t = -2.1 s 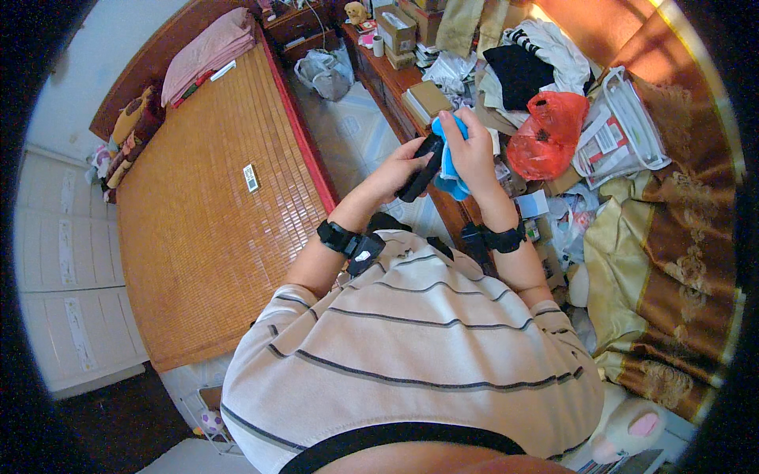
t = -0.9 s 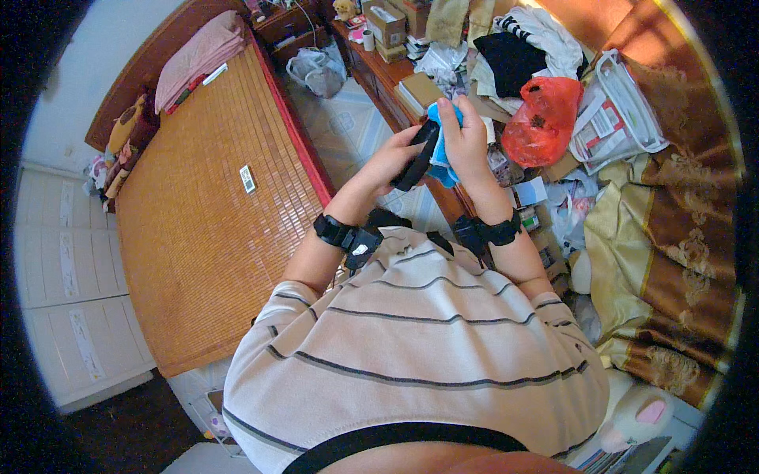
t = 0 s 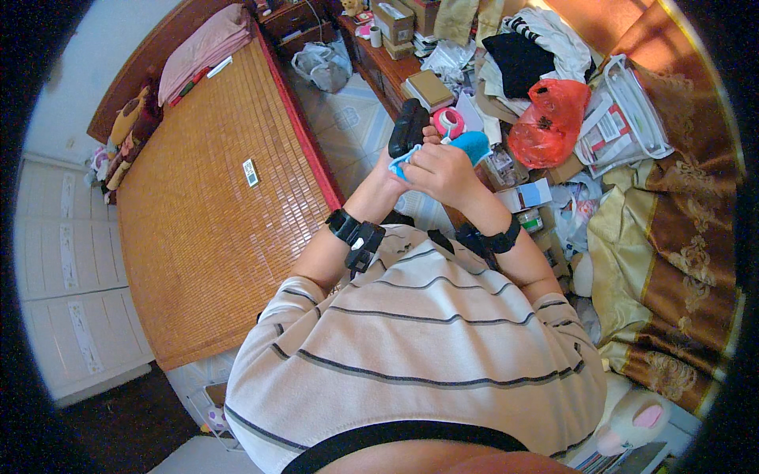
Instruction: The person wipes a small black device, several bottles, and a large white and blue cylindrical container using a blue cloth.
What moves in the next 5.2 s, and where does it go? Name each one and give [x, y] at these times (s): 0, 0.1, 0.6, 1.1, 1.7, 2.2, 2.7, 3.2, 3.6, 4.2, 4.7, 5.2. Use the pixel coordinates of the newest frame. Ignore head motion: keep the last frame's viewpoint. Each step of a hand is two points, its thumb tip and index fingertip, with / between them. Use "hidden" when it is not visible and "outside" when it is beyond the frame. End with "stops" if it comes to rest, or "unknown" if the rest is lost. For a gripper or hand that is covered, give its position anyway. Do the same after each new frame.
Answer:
small black device: [408, 129] [407, 130] [428, 119] [409, 112] [419, 109] [437, 133] [418, 142] [426, 164] [479, 180] [468, 178] [475, 187] [473, 170]
blue cloth: [457, 148] [458, 148] [471, 139] [466, 129] [461, 133] [458, 143] [460, 173] [454, 224] [479, 232] [465, 220] [458, 224] [461, 211]
left hand: [414, 122]/[421, 129] [416, 121]/[425, 126] [435, 126]/[446, 132] [419, 102]/[431, 109] [422, 101]/[445, 100] [440, 120]/[463, 104] [420, 130]/[426, 121] [426, 167]/[421, 146] [399, 178]/[393, 164] [323, 217]/[325, 215] [297, 239]/[302, 238] [291, 191]/[297, 191]
right hand: [405, 177]/[411, 173] [411, 179]/[414, 176] [417, 161]/[418, 154] [411, 164]/[417, 157] [422, 152]/[438, 150] [466, 101]/[459, 106] [449, 134]/[447, 137] [434, 187]/[438, 199] [478, 192]/[474, 201] [466, 188]/[470, 200] [464, 207]/[471, 207] [473, 196]/[474, 194]

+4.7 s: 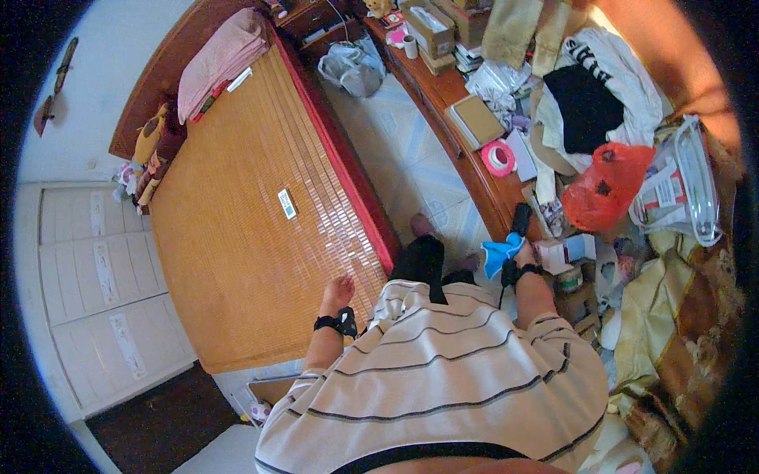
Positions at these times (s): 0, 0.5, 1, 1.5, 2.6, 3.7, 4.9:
blue cloth: [500, 254] [505, 249] [495, 204] [328, 114] [372, 8] [349, 18] outside
left hand: [342, 275]/[347, 273] [333, 227]/[339, 226] [326, 223]/[331, 222] [321, 122]/[315, 108] [358, 1]/outside outside outside
right hand: [508, 238]/[515, 234] [517, 236]/[519, 230] [489, 176]/[487, 178] [325, 106]/[326, 109] [383, 12]/[385, 5] [347, 13]/[366, 14] outside

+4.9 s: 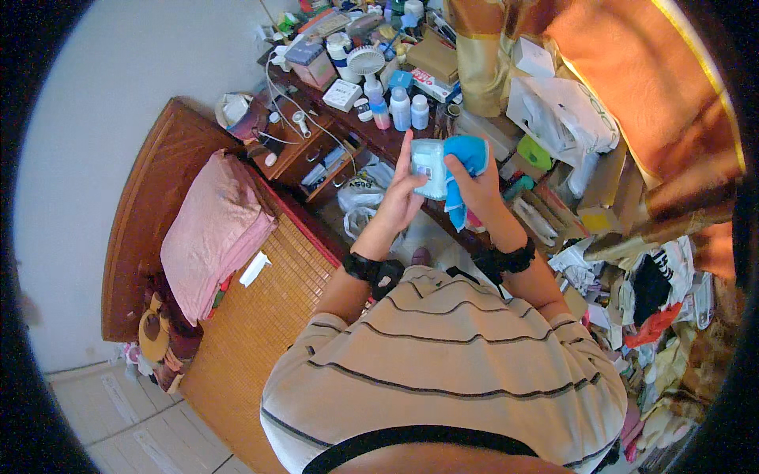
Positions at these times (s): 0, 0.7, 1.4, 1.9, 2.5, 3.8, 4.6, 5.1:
blue cloth: [464, 169] [447, 172] [382, 197] [362, 188] [376, 186] [360, 218] [404, 199] [423, 187]
pale blue translucent plastic box: [428, 168] [418, 189] [359, 198] [332, 192] [345, 220] hidden [380, 241] [402, 247]
left hand: [425, 174]/[412, 133] [400, 158]/[420, 151] [327, 179]/[366, 163] [302, 189]/[308, 153] [311, 206]/[328, 172] [368, 211]/[364, 186] [402, 233]/[362, 182] [417, 237]/[366, 177]
right hand: [447, 160]/[456, 145] [424, 167]/[440, 150] [375, 216]/[384, 182] [350, 221]/[355, 179] [354, 209]/[356, 162] [356, 248]/[349, 188] [399, 219]/[390, 177] [409, 191]/[405, 164]

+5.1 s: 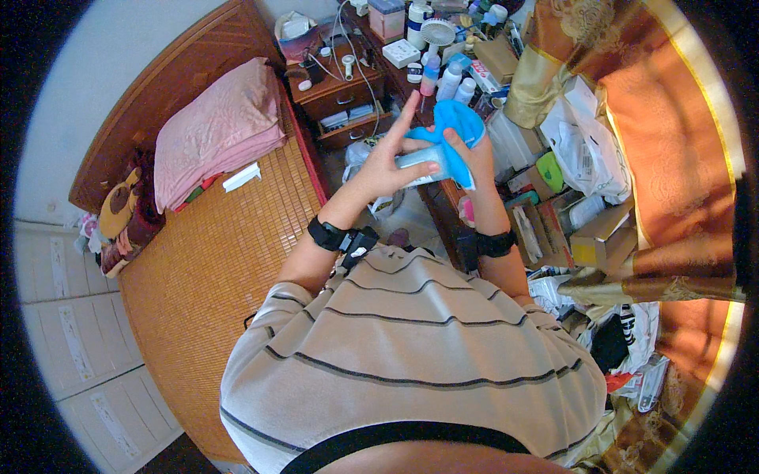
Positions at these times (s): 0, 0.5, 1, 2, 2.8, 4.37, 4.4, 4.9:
blue cloth: [454, 135] [441, 131] [452, 135] [440, 133] [406, 123] [438, 105] [439, 107] [397, 126]
pale blue translucent plastic box: [422, 165] [424, 165] [462, 150] hidden hidden [401, 132] [399, 130] [411, 141]
left hand: [436, 168]/[413, 97] [434, 178]/[426, 112] [457, 156]/[465, 128] [420, 112]/[454, 119] [380, 103]/[416, 98] [378, 97]/[415, 96] [372, 94]/[413, 93] [394, 122]/[414, 118]
right hand: [443, 131]/[446, 111] [433, 127]/[427, 112] [476, 140]/[446, 129] [429, 140]/[444, 99] [399, 132]/[408, 91] [420, 121]/[431, 91] [420, 124]/[430, 92] [393, 146]/[401, 112]

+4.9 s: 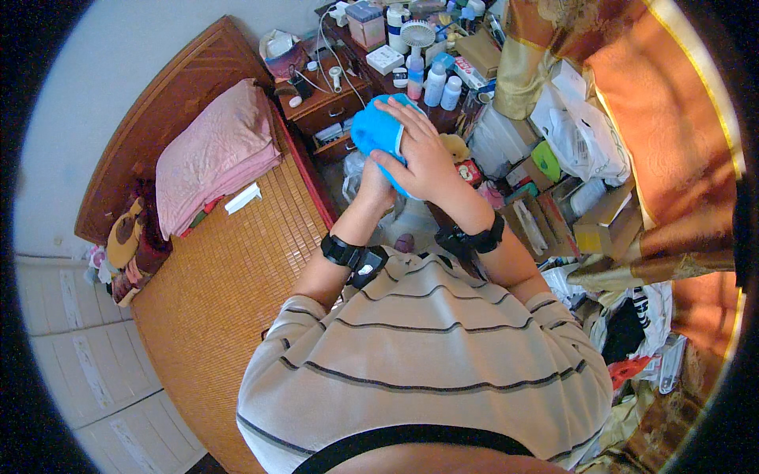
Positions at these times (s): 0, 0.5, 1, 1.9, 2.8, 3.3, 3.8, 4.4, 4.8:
blue cloth: [378, 135] [394, 128] [421, 112] [427, 127] [426, 140] [423, 138] [417, 130] [403, 131] [406, 152]
pale blue translucent plastic box: [396, 148] [409, 157] [421, 166] [420, 169] [410, 173] [414, 179] [393, 157] [376, 151] [372, 141]
left hand: [378, 130]/[398, 124] [358, 118]/[391, 110] [398, 128]/[421, 128] [434, 190]/[424, 153] [427, 196]/[413, 160] [426, 209]/[417, 161] [373, 140]/[391, 120] [347, 123]/[380, 117] [337, 117]/[358, 109]
right hand: [376, 155]/[381, 120] [386, 169]/[392, 124] [420, 125]/[421, 98] [432, 136]/[427, 113] [446, 160]/[417, 137] [431, 155]/[423, 129] [429, 133]/[412, 122] [397, 137]/[402, 112] [393, 158]/[402, 128]

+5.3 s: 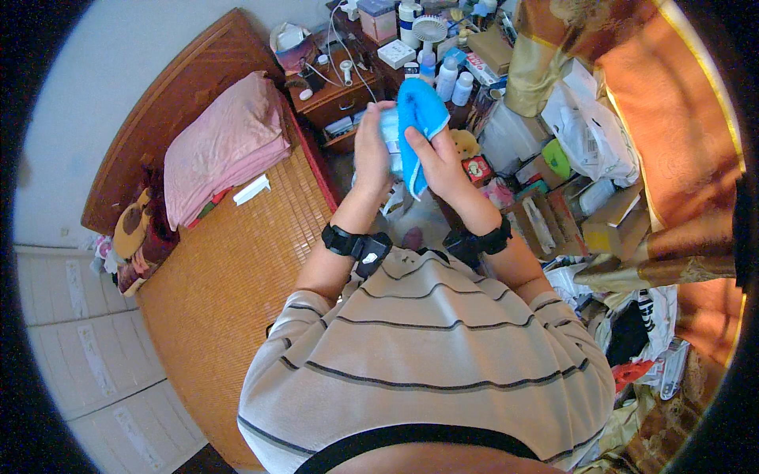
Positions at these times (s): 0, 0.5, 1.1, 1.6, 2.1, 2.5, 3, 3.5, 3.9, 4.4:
blue cloth: [419, 123] [426, 120] [423, 156] [443, 122] [437, 122] [421, 148] [424, 112] [448, 120] [444, 154] [442, 139]
pale blue translucent plastic box: [390, 136] [398, 133] [406, 121] [413, 144] [408, 132] [393, 121] [402, 124] [417, 121] stops
left hand: [369, 105]/[394, 106] [368, 99]/[401, 90] [398, 83]/[408, 81] [417, 105]/[427, 91] [389, 99]/[420, 103] [365, 97]/[389, 96] [395, 104]/[416, 103] [397, 98]/[424, 94] [394, 91]/[416, 80] [411, 93]/[427, 82]
right hand: [408, 132]/[413, 99] [414, 127]/[411, 104] [412, 168]/[421, 134] [432, 132]/[440, 103] [426, 136]/[430, 103] [414, 152]/[420, 122] [421, 110]/[422, 87] [439, 124]/[445, 100] [450, 145]/[447, 127] [439, 141]/[440, 123]

